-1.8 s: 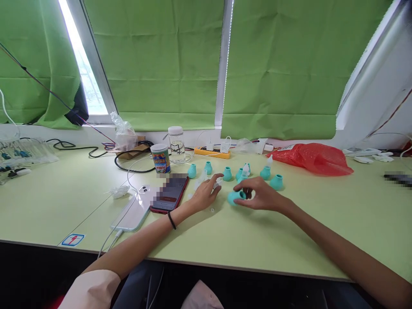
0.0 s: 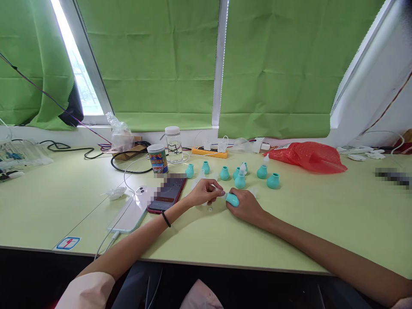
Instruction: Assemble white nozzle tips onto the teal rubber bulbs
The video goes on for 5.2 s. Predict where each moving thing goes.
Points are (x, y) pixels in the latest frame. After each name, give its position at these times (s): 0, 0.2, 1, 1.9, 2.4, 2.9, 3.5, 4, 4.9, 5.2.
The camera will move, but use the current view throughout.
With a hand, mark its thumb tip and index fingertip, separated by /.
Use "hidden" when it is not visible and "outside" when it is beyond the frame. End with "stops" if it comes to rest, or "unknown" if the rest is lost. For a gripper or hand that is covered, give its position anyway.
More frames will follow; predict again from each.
teal rubber bulb: (233, 200) (234, 199) (236, 201) (241, 205) (235, 198) (235, 196) (238, 192) (237, 195) (238, 201) (239, 202)
translucent nozzle collar: (223, 195) (224, 196) (225, 198) (228, 201) (229, 189) (228, 193) (229, 187) (227, 189) (225, 194) (225, 196)
white nozzle tip: hidden hidden hidden hidden (214, 185) (215, 186) (216, 181) (220, 187) (220, 193) (220, 194)
left hand: (226, 193)/(223, 193) (225, 197)/(226, 194) (226, 202)/(226, 197) (229, 203)/(229, 200) (211, 183)/(213, 181) (217, 193)/(218, 183) (218, 184)/(217, 180) (220, 186)/(222, 186) (219, 192)/(223, 190) (220, 194)/(224, 192)

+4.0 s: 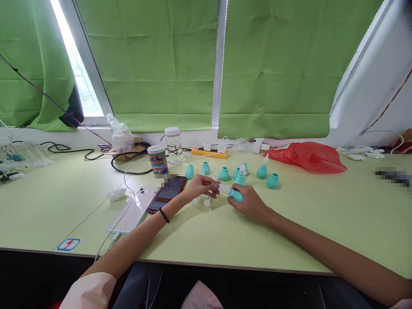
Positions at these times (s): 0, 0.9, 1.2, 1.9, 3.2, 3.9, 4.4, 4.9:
teal rubber bulb: (236, 196) (237, 201) (238, 203) (262, 172) (258, 183) stops
translucent nozzle collar: (227, 190) (225, 195) (225, 197) (260, 160) (260, 174) stops
white nozzle tip: (220, 187) (219, 193) (220, 195) (258, 154) (262, 168) stops
translucent nozzle collar: (253, 193) (253, 193) (253, 193) (253, 193) (253, 193) (241, 195) (233, 199) (233, 199)
left hand: (220, 186)/(222, 186) (219, 193)/(223, 190) (220, 195)/(224, 193) (210, 184)/(211, 181) (205, 189)/(211, 189) (209, 192)/(212, 192) (229, 199)/(230, 197) (231, 199)/(231, 197)
right hand: (230, 197)/(233, 198) (225, 202)/(231, 204) (226, 203)/(231, 205) (256, 166)/(257, 164) (260, 172)/(264, 165) (238, 200)/(235, 195) (233, 204)/(229, 204) (234, 204)/(230, 204)

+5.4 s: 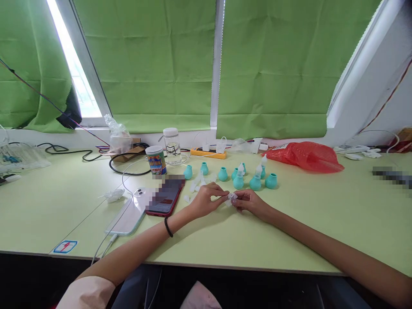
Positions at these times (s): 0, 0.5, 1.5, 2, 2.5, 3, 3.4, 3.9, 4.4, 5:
teal rubber bulb: (223, 174) (223, 174) (223, 174) (223, 174) (223, 174) (223, 174) (223, 174) (222, 174) (217, 176) (218, 209)
left hand: (228, 198)/(232, 197) (225, 203)/(235, 196) (229, 204)/(235, 195) (229, 205)/(233, 194) (229, 207)/(234, 200) (207, 179)/(210, 168) (209, 188)/(211, 175) (226, 175)/(220, 169) (222, 179)/(220, 174) (227, 214)/(224, 211)
right hand: (232, 202)/(229, 203) (233, 200)/(229, 202) (233, 201)/(228, 202) (233, 202)/(228, 202) (232, 203)/(229, 207) (233, 197)/(232, 193) (232, 197)/(230, 192) (234, 193)/(233, 188) (235, 192)/(236, 188) (237, 208)/(233, 203)

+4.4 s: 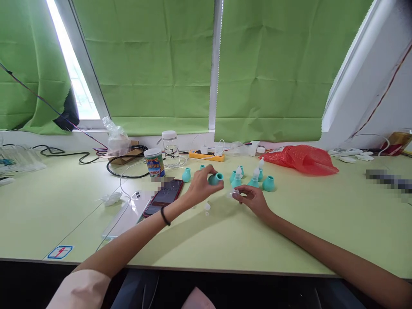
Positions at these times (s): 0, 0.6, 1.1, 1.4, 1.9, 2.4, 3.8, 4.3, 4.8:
teal rubber bulb: (215, 179) (216, 212) (215, 213) (216, 214) (216, 215) (197, 190) (210, 210) stops
translucent nozzle collar: (232, 194) (231, 207) (228, 211) (228, 211) (228, 213) (205, 181) (219, 208) (218, 204) (218, 204)
white nozzle tip: (207, 207) (207, 207) (207, 207) (207, 207) (207, 207) (207, 207) (225, 205) (225, 200) (225, 202)
left hand: (220, 182)/(218, 177) (225, 217)/(222, 214) (224, 220)/(220, 219) (225, 219)/(219, 221) (223, 221)/(221, 219) (207, 187)/(205, 189) (216, 214)/(217, 207) (217, 210)/(216, 205) (220, 208)/(216, 209)
right hand: (233, 195)/(234, 191) (235, 211)/(231, 206) (232, 216)/(226, 209) (232, 218)/(225, 211) (229, 219)/(227, 214) (211, 215)/(208, 198) (226, 210)/(223, 206) (231, 203)/(228, 197) (230, 204)/(229, 200)

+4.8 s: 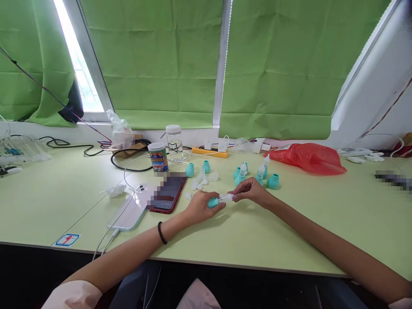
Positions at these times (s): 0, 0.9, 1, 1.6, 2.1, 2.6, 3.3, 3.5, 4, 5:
teal rubber bulb: (213, 203) (213, 204) (214, 199) (224, 160) (222, 170) stops
translucent nozzle collar: (223, 199) (222, 199) (223, 193) (227, 150) (222, 161) stops
white nozzle tip: (230, 197) (227, 199) (229, 191) (229, 144) (222, 157) stops
translucent nozzle collar: (196, 197) (196, 197) (196, 197) (196, 197) (196, 197) (196, 197) (208, 198) (223, 207) stops
left hand: (224, 204)/(220, 204) (224, 205)/(219, 205) (225, 199)/(221, 200) (228, 150)/(229, 154) (226, 168)/(223, 160) (220, 160)/(218, 149) (209, 204)/(212, 195) (223, 215)/(226, 205) (225, 217)/(226, 201) (227, 216)/(226, 200)
right hand: (234, 200)/(234, 195) (231, 200)/(230, 196) (233, 192)/(231, 187) (225, 202)/(224, 202) (223, 204)/(222, 203) (215, 199)/(210, 195) (228, 201)/(226, 201) (229, 198)/(227, 200) (228, 206)/(224, 205) (231, 207)/(223, 204)

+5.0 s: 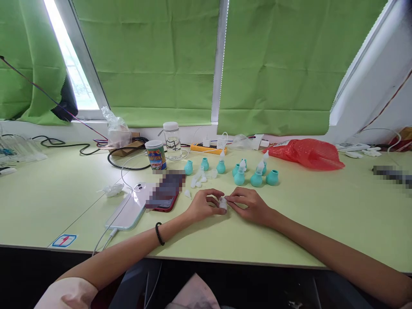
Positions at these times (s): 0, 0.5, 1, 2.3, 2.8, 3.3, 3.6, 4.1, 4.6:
teal rubber bulb: (205, 164) (205, 164) (205, 164) (205, 164) (210, 149) (225, 200) (223, 199) (217, 203) (217, 205)
translucent nozzle collar: (223, 203) (223, 204) (226, 202) (232, 194) (232, 194) (240, 184) (233, 192) (228, 203) (226, 205)
left hand: (227, 213)/(225, 198) (227, 212)/(225, 198) (230, 211)/(227, 193) (205, 160)/(202, 154) (215, 150)/(211, 146) (233, 204)/(225, 201) (233, 204)/(227, 200) (216, 207)/(215, 206) (216, 210)/(215, 207)
right hand: (231, 204)/(223, 201) (230, 207)/(221, 202) (229, 194)/(226, 204) (230, 192)/(229, 195) (230, 190)/(227, 194) (238, 185)/(236, 184) (236, 191)/(231, 188) (232, 208)/(225, 201) (230, 211)/(222, 205)

